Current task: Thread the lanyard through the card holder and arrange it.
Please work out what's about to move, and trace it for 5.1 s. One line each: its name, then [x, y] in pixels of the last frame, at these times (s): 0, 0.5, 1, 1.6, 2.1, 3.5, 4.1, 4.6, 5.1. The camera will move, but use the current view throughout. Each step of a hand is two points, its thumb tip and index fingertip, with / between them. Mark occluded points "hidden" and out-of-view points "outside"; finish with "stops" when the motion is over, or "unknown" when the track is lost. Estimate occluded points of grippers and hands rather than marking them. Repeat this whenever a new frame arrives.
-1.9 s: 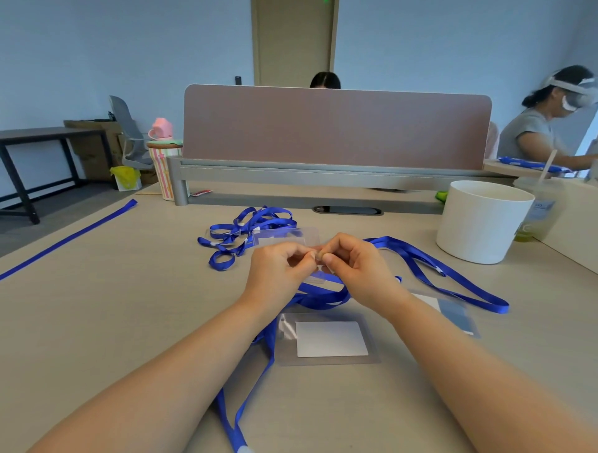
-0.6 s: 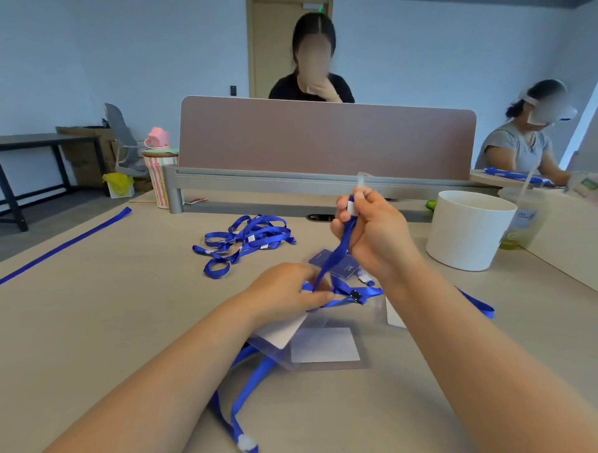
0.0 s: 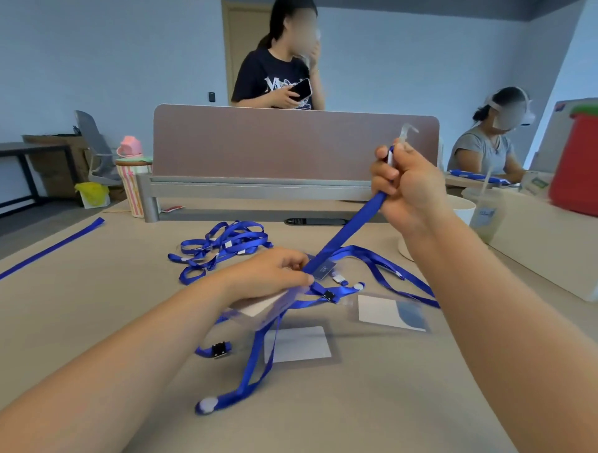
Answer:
blue lanyard: [341, 238] [355, 236] [404, 244] [437, 177] [432, 210] hidden hidden hidden hidden
clear card holder with white card: [262, 306] [299, 261] [345, 261] [341, 233] [349, 235] [141, 275] [141, 274] [150, 268] [156, 249]
blue lanyard with white clip: hidden hidden hidden hidden hidden [209, 248] [197, 250] [201, 232] [203, 243]
left hand: [317, 277]/[320, 281] [341, 215]/[354, 215] [375, 221]/[376, 225] [362, 191]/[344, 209] [363, 210]/[359, 210] [149, 242]/[144, 247] [145, 240]/[138, 246] [155, 241]/[148, 242] [174, 250]/[163, 238]
right hand: [393, 150]/[393, 149] [354, 254]/[353, 237] [406, 258]/[401, 237] [448, 162]/[439, 156] [436, 195]/[432, 190] [198, 240]/[195, 241] [180, 236]/[176, 237] [195, 209]/[192, 208] [190, 220]/[185, 222]

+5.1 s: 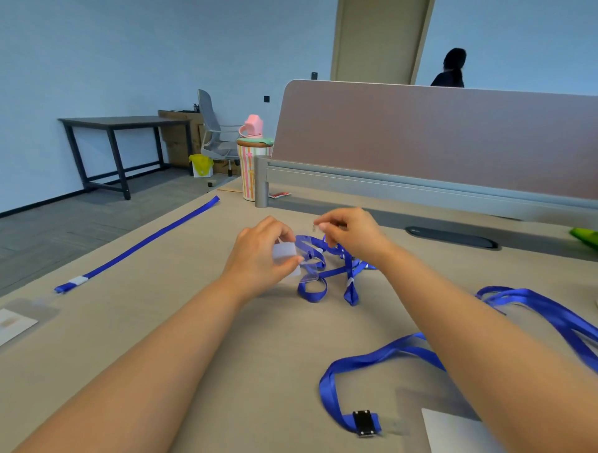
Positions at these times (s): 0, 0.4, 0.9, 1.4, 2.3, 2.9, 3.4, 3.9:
left hand: [303, 257]/[292, 241] [312, 268]/[298, 245] [311, 268]/[298, 249] [306, 257]/[294, 229] [312, 257]/[311, 254] [308, 255]/[304, 253] [311, 259]/[306, 257] [302, 249]/[301, 250]
right hand: [321, 223]/[314, 223] [320, 249]/[320, 251] [316, 250]/[316, 256] [314, 252]/[309, 258] [308, 263]/[304, 260] [309, 263]/[307, 262] [311, 265]/[308, 265] [316, 265]/[314, 247]

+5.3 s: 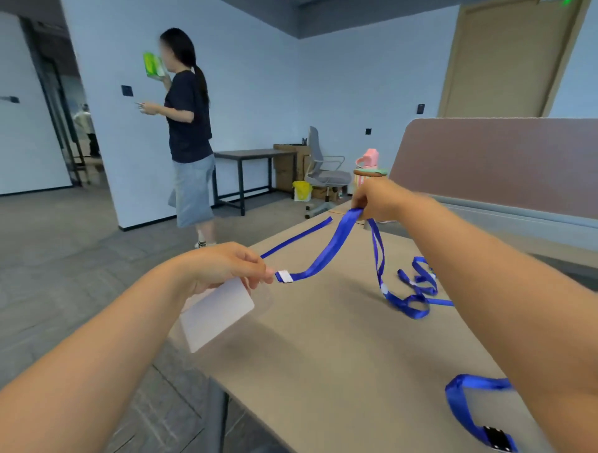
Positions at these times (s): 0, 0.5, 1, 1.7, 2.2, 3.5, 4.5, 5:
clear card holder with white card: [217, 313] [215, 318] [206, 324] [211, 322] [230, 317] [237, 320] stops
blue lanyard with white clip: [344, 229] [305, 232] [286, 266] [280, 268] [293, 260] [320, 245] [314, 249] [306, 250]
left hand: [277, 274]/[270, 285] [261, 279]/[244, 281] [249, 286]/[231, 283] [239, 285]/[225, 273] [263, 273]/[268, 269] [314, 250]/[320, 249] [308, 259]/[315, 253] [300, 254]/[307, 252]
right hand: [358, 213]/[355, 211] [333, 210]/[323, 207] [291, 252]/[293, 250] [285, 262]/[298, 262] [295, 257]/[301, 240] [355, 241]/[349, 237] [318, 242]/[326, 237] [311, 241]/[320, 241]

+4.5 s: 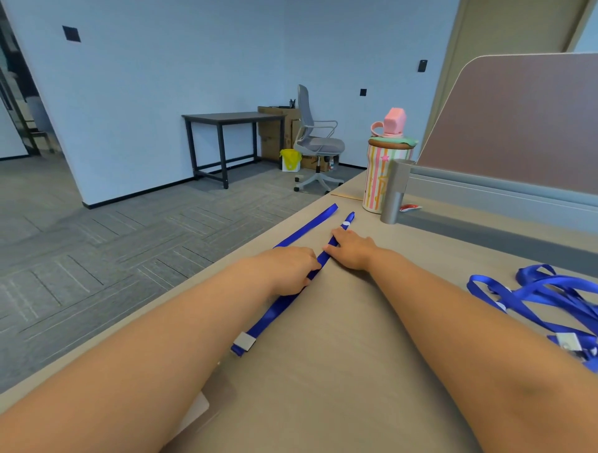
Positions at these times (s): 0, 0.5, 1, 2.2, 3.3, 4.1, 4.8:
clear card holder with white card: [194, 409] [194, 409] [169, 410] [188, 445] outside hidden hidden
blue lanyard with white clip: [320, 262] [310, 266] [283, 300] [283, 298] [320, 307] stops
left hand: [311, 277]/[320, 265] [300, 273]/[309, 267] [250, 325]/[236, 323] [213, 367]/[202, 337] outside unknown
right hand: [322, 246]/[332, 234] [313, 245]/[324, 243] [274, 285]/[289, 268] [271, 303]/[280, 270] outside outside outside

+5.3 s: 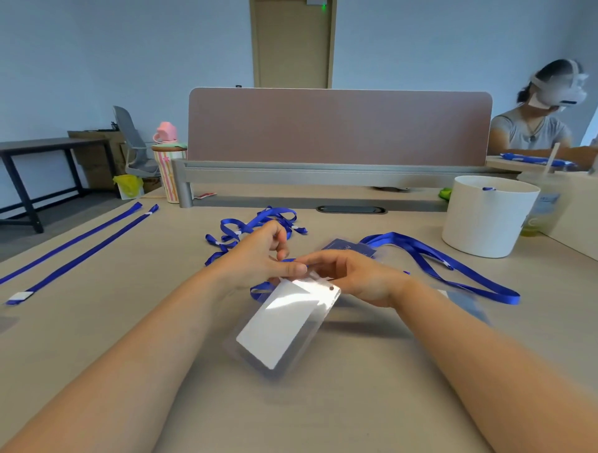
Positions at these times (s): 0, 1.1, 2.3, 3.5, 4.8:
clear card holder with white card: [283, 320] [261, 292] [299, 240] [280, 275] [256, 292]
blue lanyard with black buckle: [263, 290] [322, 299] [323, 296] [320, 296] [345, 242]
left hand: [308, 267]/[287, 247] [301, 266]/[301, 271] [303, 251]/[305, 253] [296, 255]/[311, 220] [289, 242]/[281, 259]
right hand: [311, 291]/[293, 268] [311, 271]/[311, 274] [313, 254]/[307, 259] [313, 254]/[308, 261] [412, 184]/[406, 176]

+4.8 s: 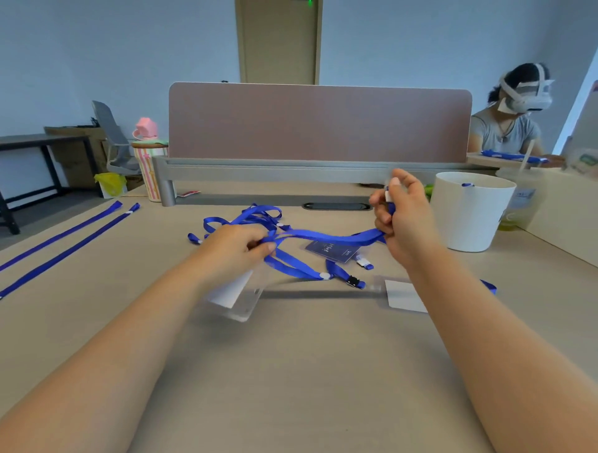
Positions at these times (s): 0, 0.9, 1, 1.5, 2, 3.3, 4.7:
clear card holder with white card: [237, 291] [348, 236] [360, 235] [355, 226] [363, 222] [153, 270] [162, 259]
blue lanyard with black buckle: [327, 239] [402, 193] [417, 193] [471, 146] hidden hidden hidden
blue lanyard with white clip: hidden hidden hidden hidden hidden [233, 223] [240, 185]
left hand: [271, 240]/[262, 258] [371, 183]/[373, 194] [385, 182]/[388, 186] [368, 179]/[356, 199] [371, 188]/[362, 191] [160, 232]/[157, 237] [165, 225]/[161, 226]
right hand: [392, 181]/[387, 173] [408, 201]/[407, 191] [423, 199]/[421, 188] [475, 147]/[469, 145] [472, 150]/[467, 165] [238, 233]/[239, 239] [219, 131]/[203, 128]

